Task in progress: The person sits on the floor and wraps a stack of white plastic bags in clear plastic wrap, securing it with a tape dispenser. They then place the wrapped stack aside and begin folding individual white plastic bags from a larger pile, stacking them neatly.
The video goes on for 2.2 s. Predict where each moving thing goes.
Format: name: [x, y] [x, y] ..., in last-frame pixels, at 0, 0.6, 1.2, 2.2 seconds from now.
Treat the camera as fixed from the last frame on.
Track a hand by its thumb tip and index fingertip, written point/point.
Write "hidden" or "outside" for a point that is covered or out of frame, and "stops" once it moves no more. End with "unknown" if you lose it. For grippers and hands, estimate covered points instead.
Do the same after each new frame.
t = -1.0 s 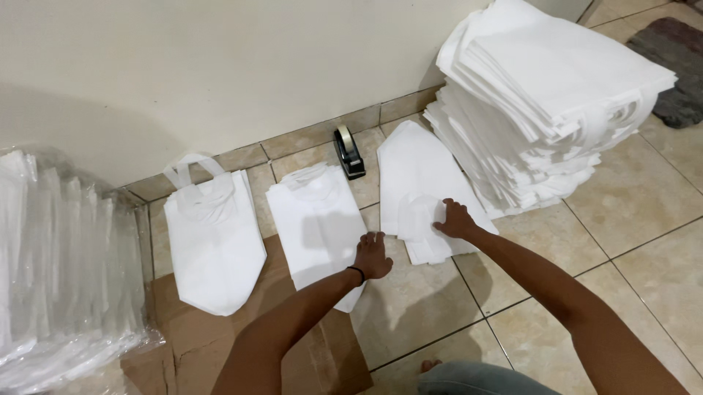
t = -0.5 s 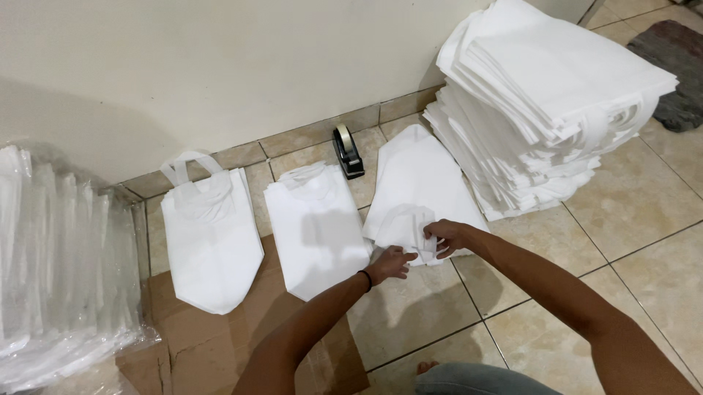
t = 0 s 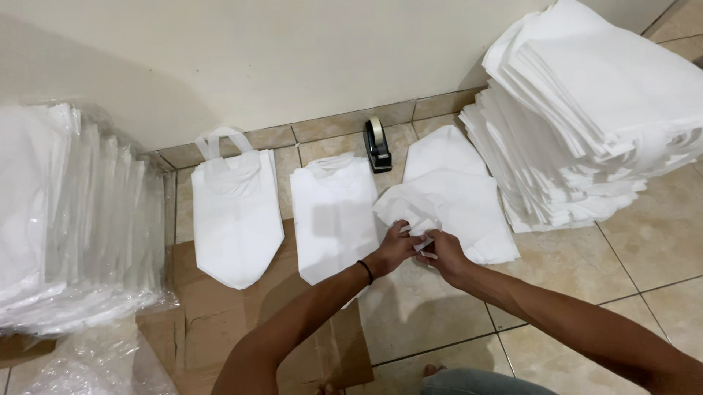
white bag with handles: [453, 214] [383, 296] [331, 267] [331, 221]
left hand: [426, 236]/[415, 224] [332, 247]/[334, 232] [310, 213]/[308, 198] [292, 165]/[277, 152]
right hand: [426, 234]/[425, 237] [373, 257]/[374, 260] [350, 176]/[355, 183] [330, 166]/[340, 172]

